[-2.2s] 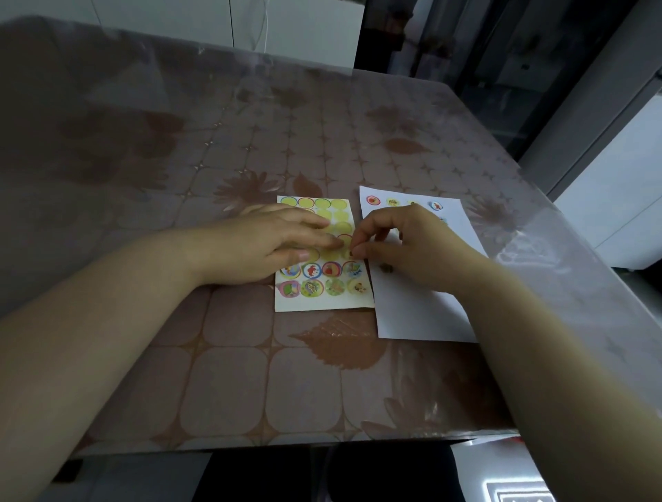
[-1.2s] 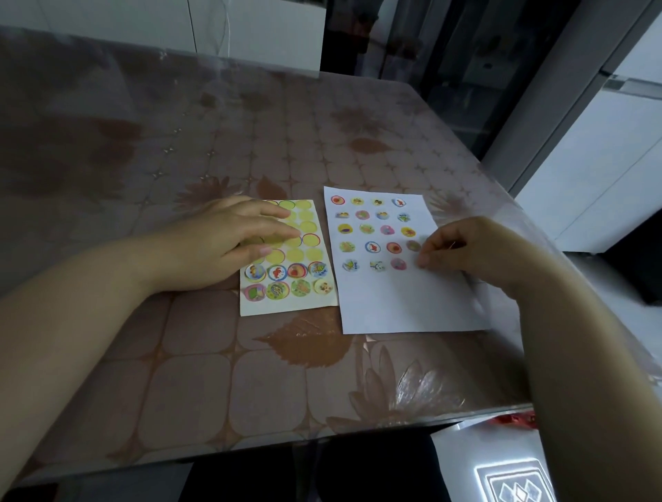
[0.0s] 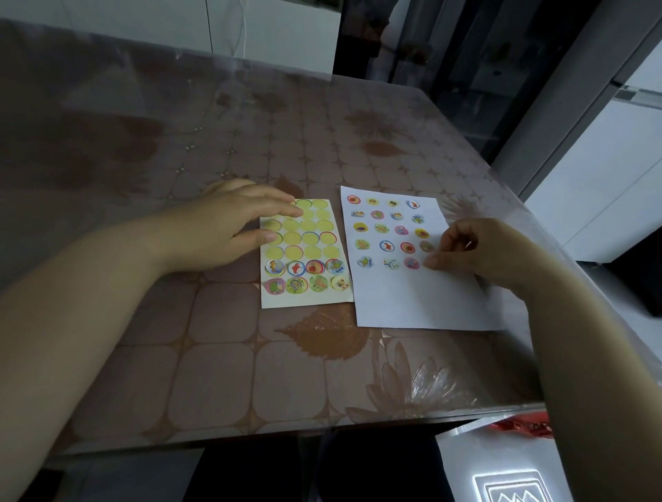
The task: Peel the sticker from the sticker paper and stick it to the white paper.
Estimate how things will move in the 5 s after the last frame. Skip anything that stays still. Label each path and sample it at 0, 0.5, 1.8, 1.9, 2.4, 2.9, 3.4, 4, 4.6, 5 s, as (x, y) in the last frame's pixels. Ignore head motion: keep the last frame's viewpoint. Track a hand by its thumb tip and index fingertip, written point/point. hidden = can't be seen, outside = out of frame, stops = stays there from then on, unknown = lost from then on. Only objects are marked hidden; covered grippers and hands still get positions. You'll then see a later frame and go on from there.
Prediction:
yellow sticker backing sheet: (303, 252) (303, 252) (303, 252) (303, 252) (303, 252) (303, 252) (291, 246) (295, 246) (304, 248) (304, 248)
blue and orange round sticker: (273, 267) hidden (377, 264) (378, 277) (367, 280) stops
blue-ringed sticker with red figure: (295, 268) (295, 268) (295, 268) (295, 268) (295, 268) (295, 268) (291, 268) (293, 263) (375, 244) (396, 277)
left hand: (279, 233)/(306, 212) (274, 273)/(294, 216) (276, 279)/(293, 222) (275, 275)/(295, 218) (272, 273)/(294, 219) (272, 275)/(292, 218) (293, 288)/(307, 229) (288, 285)/(309, 230) (287, 283)/(313, 228) (289, 289)/(312, 229)
right hand: (421, 261)/(438, 258) (280, 254)/(269, 254) (366, 258)/(374, 259) (370, 271)/(374, 274) (358, 276)/(363, 269) (360, 225)/(372, 236) (291, 262)/(287, 262) (289, 257)/(285, 254) (366, 235)/(369, 240) (386, 271)/(392, 272)

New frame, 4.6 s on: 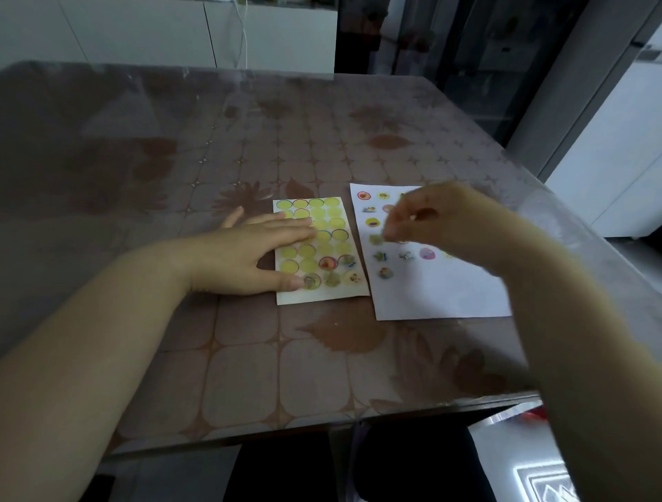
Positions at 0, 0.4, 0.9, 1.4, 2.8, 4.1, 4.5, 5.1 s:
blue-ringed sticker with red figure: (387, 237) (411, 269) (413, 272) (410, 267) stops
red round sticker: (328, 263) (328, 263) (328, 263) (328, 263) (432, 269) hidden hidden (435, 267)
blue and green round sticker: (348, 261) (348, 261) (348, 261) (348, 261) (348, 261) (340, 252) (347, 249) (463, 269)
left hand: (303, 283)/(325, 227) (305, 288)/(324, 228) (304, 285)/(326, 229) (299, 273)/(319, 218) (312, 270)/(333, 225) (318, 269)/(341, 239) stops
right hand: (377, 230)/(381, 234) (401, 263)/(408, 264) (398, 274)/(419, 246) (349, 232)/(350, 231) (421, 270)/(426, 264) (340, 252)/(339, 253) (345, 245)/(344, 244) (452, 264)/(457, 267)

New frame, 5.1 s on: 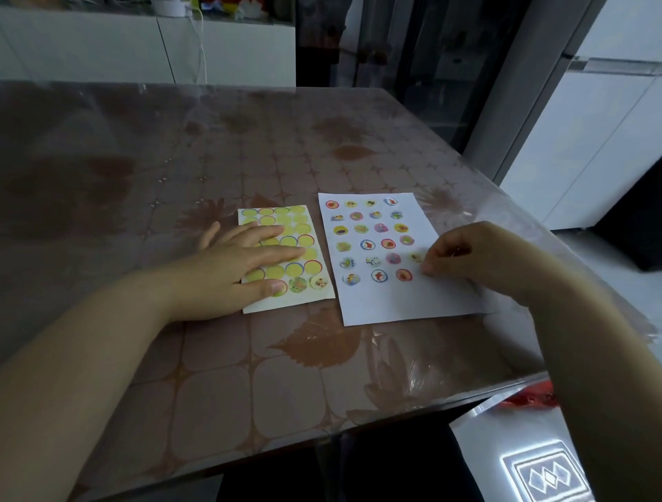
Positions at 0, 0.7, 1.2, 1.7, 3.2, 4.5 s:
pink sticker with green figure: hidden hidden hidden (251, 290) (351, 265) (350, 296)
left hand: (285, 285)/(310, 251) (277, 283)/(304, 238) (275, 281)/(299, 227) (249, 253)/(274, 235) (251, 286)/(276, 243) (261, 288)/(279, 245)
right hand: (417, 267)/(422, 270) (413, 274)/(420, 253) (415, 272)/(423, 250) (333, 258)/(335, 252) (341, 260)/(352, 263) (339, 297)/(369, 286)

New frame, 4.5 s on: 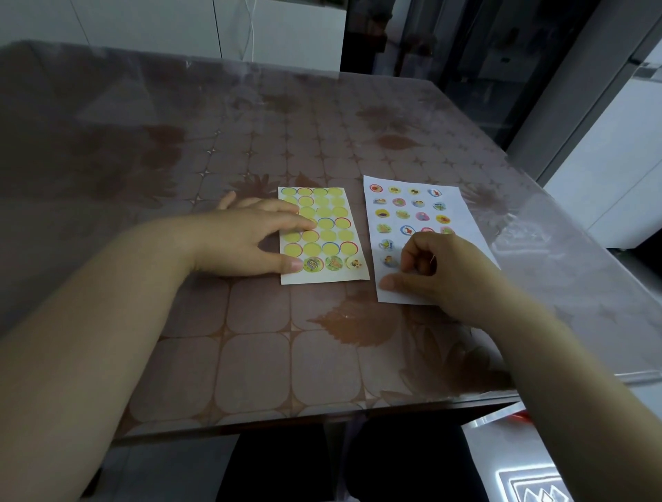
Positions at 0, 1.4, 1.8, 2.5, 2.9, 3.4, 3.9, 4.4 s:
green patterned round sticker: (313, 265) (422, 276) (415, 283) (420, 285) stops
green and orange round sticker: (334, 263) (334, 263) (334, 263) (334, 263) (335, 262) (460, 277) (442, 286) (445, 287)
left hand: (305, 264)/(322, 226) (302, 271)/(328, 218) (304, 272)/(338, 216) (324, 267)/(339, 217) (320, 268)/(340, 226) (333, 271)/(361, 242) (338, 261)/(361, 221) (335, 263)/(363, 219)
right hand: (377, 283)/(410, 276) (412, 274)/(419, 277) (405, 281)/(411, 272) (355, 245)/(351, 244) (335, 256)/(331, 256) (446, 271)/(456, 274) (429, 284)/(445, 261) (425, 258)/(440, 259)

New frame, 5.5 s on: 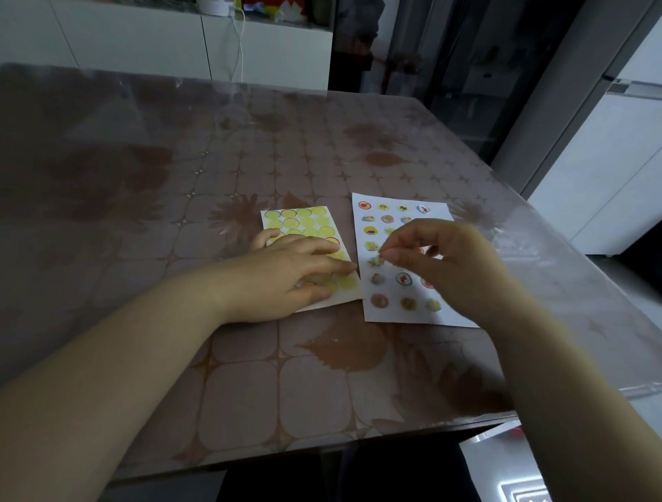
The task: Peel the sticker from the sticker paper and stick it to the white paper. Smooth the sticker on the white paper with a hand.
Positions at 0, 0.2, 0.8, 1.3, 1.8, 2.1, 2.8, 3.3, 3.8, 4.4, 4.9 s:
yellow sticker backing sheet: (307, 257) (311, 259) (317, 265) stops
yellow cartoon round sticker: (379, 260) (452, 266) (465, 306) stops
left hand: (337, 287)/(362, 267) (333, 291)/(366, 273) (336, 302)/(360, 291) (337, 305)/(361, 285) (350, 309)/(381, 289) (351, 313)/(380, 295) (356, 271)/(365, 242) (364, 271)/(368, 249) (358, 275)/(362, 251) (355, 274)/(363, 251) (352, 274)/(361, 252)
right hand: (381, 253)/(381, 257) (451, 265)/(452, 263) (457, 300)/(460, 307) (449, 307)/(458, 281) (447, 298)/(467, 284) (451, 295)/(469, 292) (388, 215)/(353, 201) (398, 213)/(349, 196) (415, 221)/(367, 202) (429, 209)/(382, 201) (456, 206)/(407, 203)

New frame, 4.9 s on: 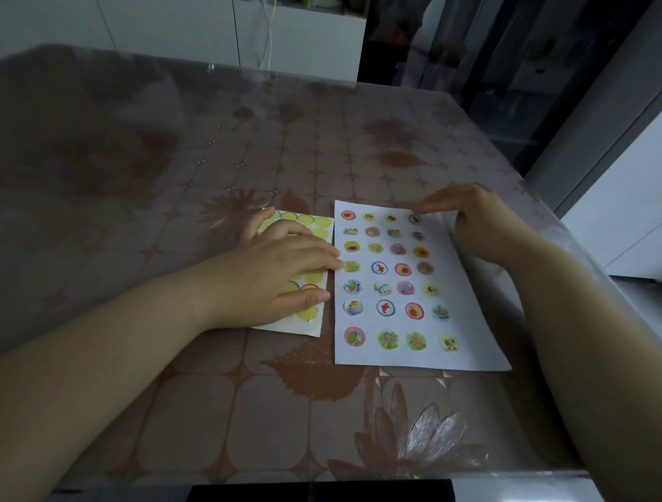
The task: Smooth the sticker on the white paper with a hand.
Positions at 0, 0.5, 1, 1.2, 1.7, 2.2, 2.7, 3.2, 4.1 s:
right hand: (470, 219)/(416, 211) (476, 228)/(413, 221) (453, 212)/(402, 204) (391, 227)/(354, 216) (397, 234)/(344, 229) (403, 245)/(347, 220) (431, 234)/(372, 202) (416, 234)/(368, 201) (380, 211)/(410, 163)

